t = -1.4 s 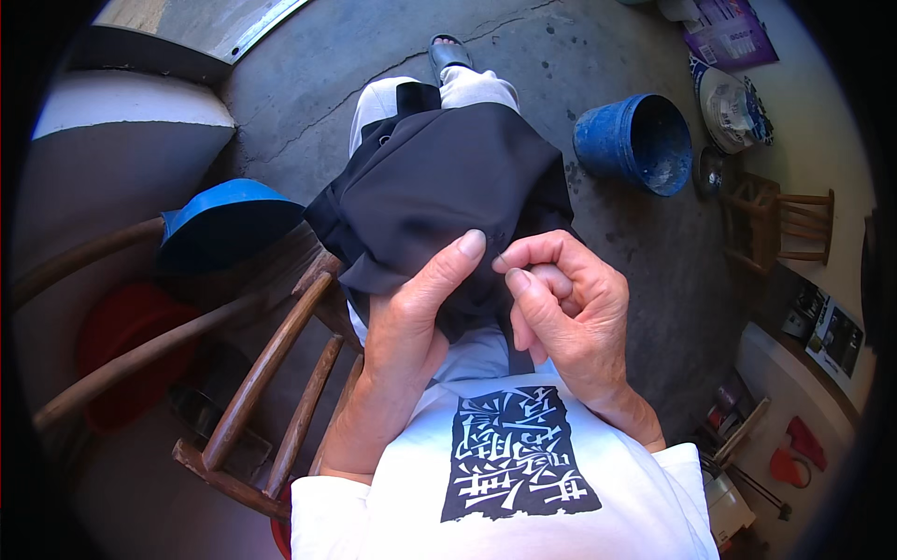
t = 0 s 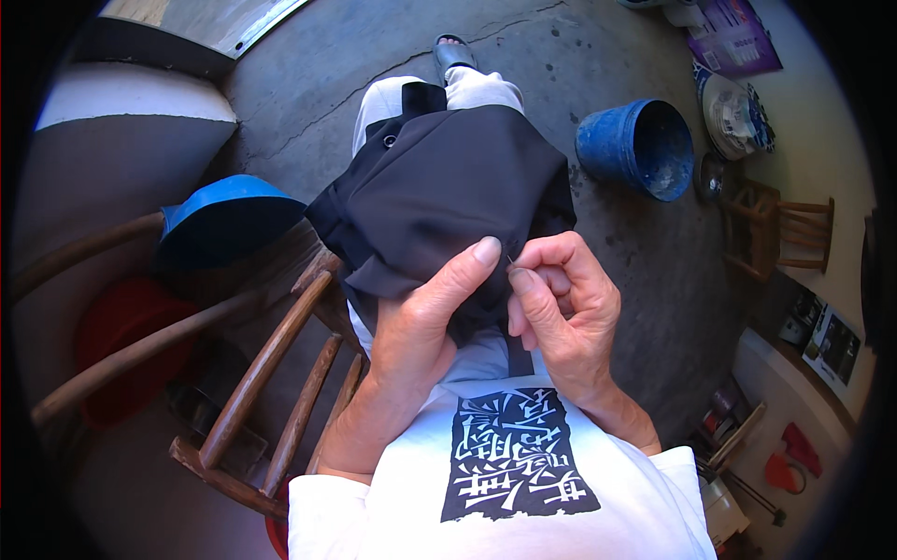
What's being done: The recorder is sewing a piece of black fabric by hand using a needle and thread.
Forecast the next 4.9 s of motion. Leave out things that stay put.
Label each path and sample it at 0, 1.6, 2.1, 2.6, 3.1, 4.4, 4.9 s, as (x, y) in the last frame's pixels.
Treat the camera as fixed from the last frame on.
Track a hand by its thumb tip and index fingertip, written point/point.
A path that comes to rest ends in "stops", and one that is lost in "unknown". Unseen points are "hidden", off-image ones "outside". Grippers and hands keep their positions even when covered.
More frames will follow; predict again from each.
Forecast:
left hand: (477, 247)/(472, 221) (476, 248)/(468, 215) (480, 252)/(478, 229) (485, 254)/(479, 227) (486, 254)/(465, 216) (487, 266)/(480, 234) (489, 236)/(495, 226)

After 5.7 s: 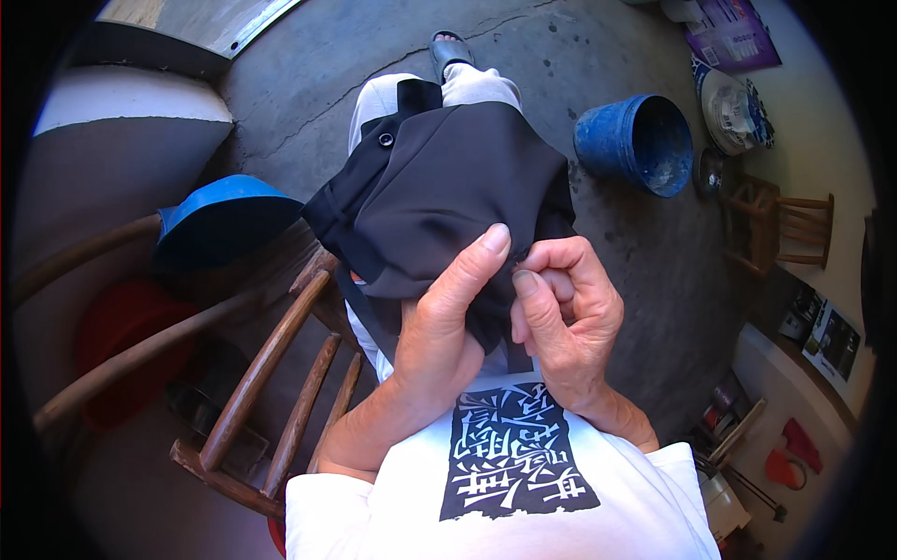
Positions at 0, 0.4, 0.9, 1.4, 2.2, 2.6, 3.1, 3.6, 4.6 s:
sewing needle with thread: (516, 265) (516, 265) (512, 253) (512, 263) (505, 245) (500, 224) (471, 248) (470, 220) (466, 232)
left hand: (485, 237)/(499, 233) (477, 242)/(496, 239) (488, 250)/(488, 230) (484, 247)/(474, 224) (482, 249)/(460, 209) (471, 243)/(453, 193) (456, 237)/(445, 180) (460, 229)/(447, 183) (453, 227)/(439, 182)
right hand: (523, 279)/(523, 273) (524, 282)/(525, 272) (523, 275)/(528, 273) (524, 282)/(519, 270) (521, 280)/(531, 246) (522, 211)/(519, 203) (531, 139)/(534, 153) (486, 215)/(493, 212) (473, 194)/(471, 205)

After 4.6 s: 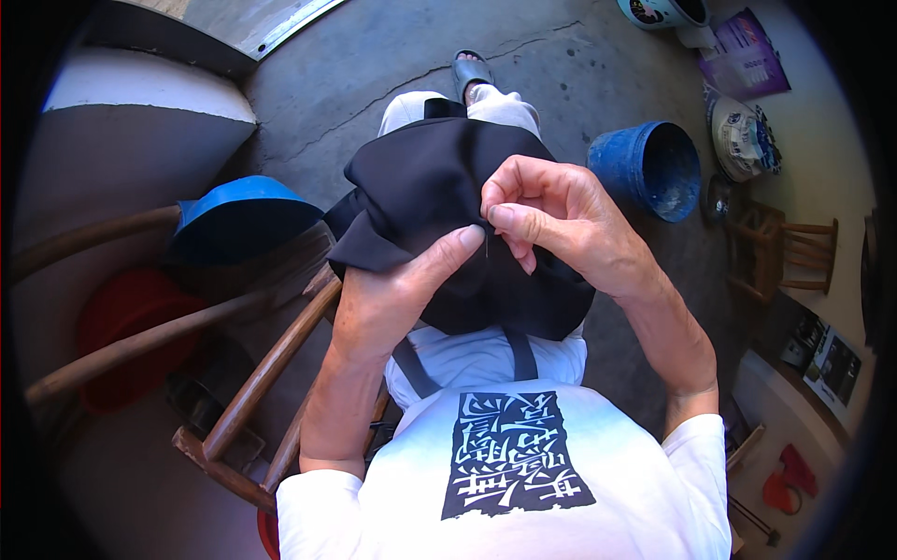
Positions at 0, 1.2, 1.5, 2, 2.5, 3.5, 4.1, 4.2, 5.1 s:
black fabric garment: (455, 210) (467, 217) (465, 215) (446, 216) (446, 218) (503, 199) (532, 183) (539, 183) (539, 214)
sewing needle with thread: (486, 244) (512, 153) (578, 70) hidden hidden hidden hidden hidden hidden
left hand: (475, 239)/(464, 197) (487, 250)/(473, 194) (463, 247)/(451, 194) (454, 251)/(443, 193) (450, 253)/(443, 194) (494, 150)/(481, 113) (539, 64)/(535, 51) (560, 61)/(556, 43) (554, 127)/(541, 111)
right hand: (495, 209)/(492, 220) (529, 127)/(523, 141) (600, 59)/(583, 71) outside (789, 49)/(787, 49) (581, 148)/(579, 164) (584, 92)/(574, 102) (593, 130)/(580, 129) (584, 139)/(602, 148)

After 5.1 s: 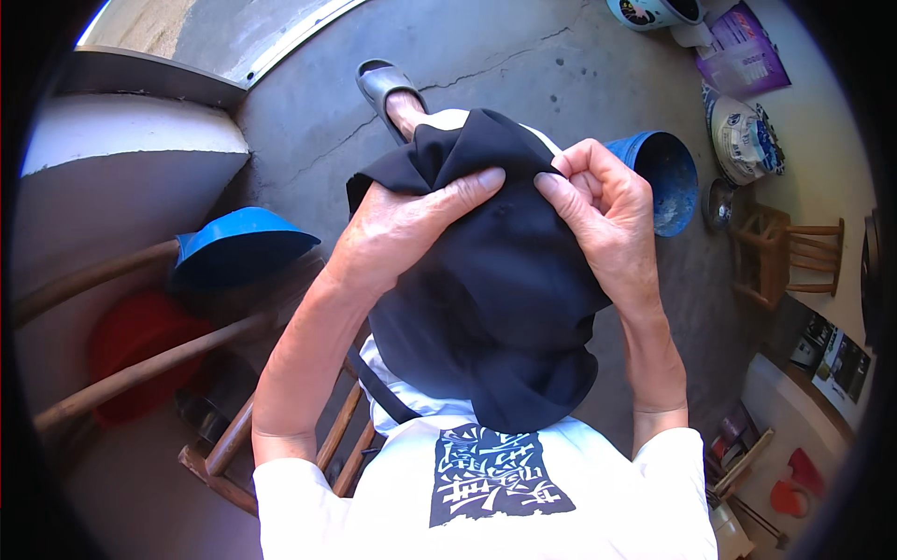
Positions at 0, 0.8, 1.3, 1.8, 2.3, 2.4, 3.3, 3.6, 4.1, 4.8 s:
black fabric garment: (491, 266) (482, 246) (484, 256) (486, 256) stops
sewing needle with thread: hidden (525, 198) (523, 222) (522, 224) (526, 221) (525, 221) (522, 220) (525, 222) (529, 223) (534, 222)
left hand: (500, 178)/(494, 157) (490, 203)/(481, 160) (494, 230)/(484, 168) (497, 230)/(487, 167) unknown
right hand: (540, 183)/(561, 190) (549, 189)/(543, 187) (553, 220)/(543, 210) (551, 224)/(541, 212) (554, 223)/(545, 209) (554, 223)/(546, 208) (550, 209)/(546, 205) (543, 215)/(545, 208) stops

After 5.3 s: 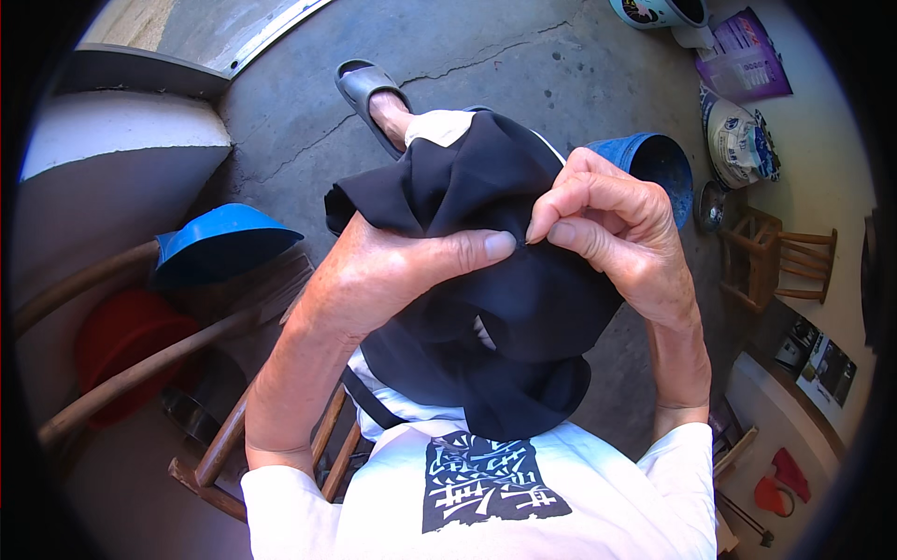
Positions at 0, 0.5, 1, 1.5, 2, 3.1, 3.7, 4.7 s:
left hand: (509, 249)/(496, 182) (510, 247)/(498, 180) (506, 247)/(498, 180) (502, 264)/(500, 184) (503, 266)/(499, 189) (515, 261)/(507, 192) (509, 251)/(504, 186) (507, 264)/(505, 187)

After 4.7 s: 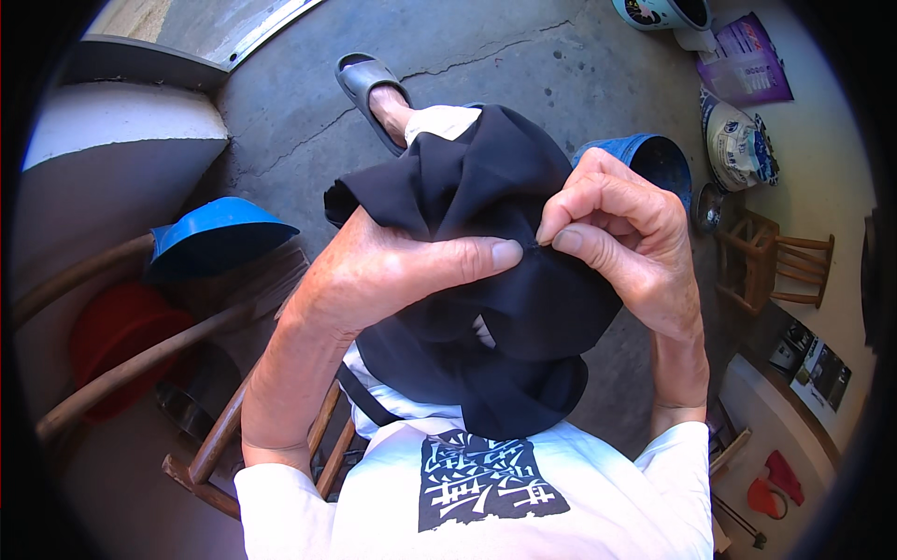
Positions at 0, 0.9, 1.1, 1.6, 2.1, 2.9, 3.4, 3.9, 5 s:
black fabric garment: (481, 283) (471, 312) (462, 335) (441, 349) (471, 334) (485, 323) (489, 320) (492, 331) (490, 311)
sewing needle with thread: (540, 245) (519, 289) (509, 316) (491, 324) hidden hidden hidden hidden (588, 356)
left hand: (508, 262)/(506, 183) (516, 289)/(512, 197) (507, 322)/(505, 202) (483, 323)/(479, 234) (494, 312)/(488, 238) (524, 344)/(501, 259) (524, 330)/(506, 265) (547, 350)/(536, 286) (537, 337)/(534, 304)
right hand: (551, 236)/(557, 234) (558, 257)/(558, 256) (553, 276)/(552, 284) (524, 335)/(516, 335) (530, 547)/(549, 522) (553, 437)/(553, 445) (545, 450)/(545, 457) (635, 366)/(621, 377) (585, 378)/(576, 369)

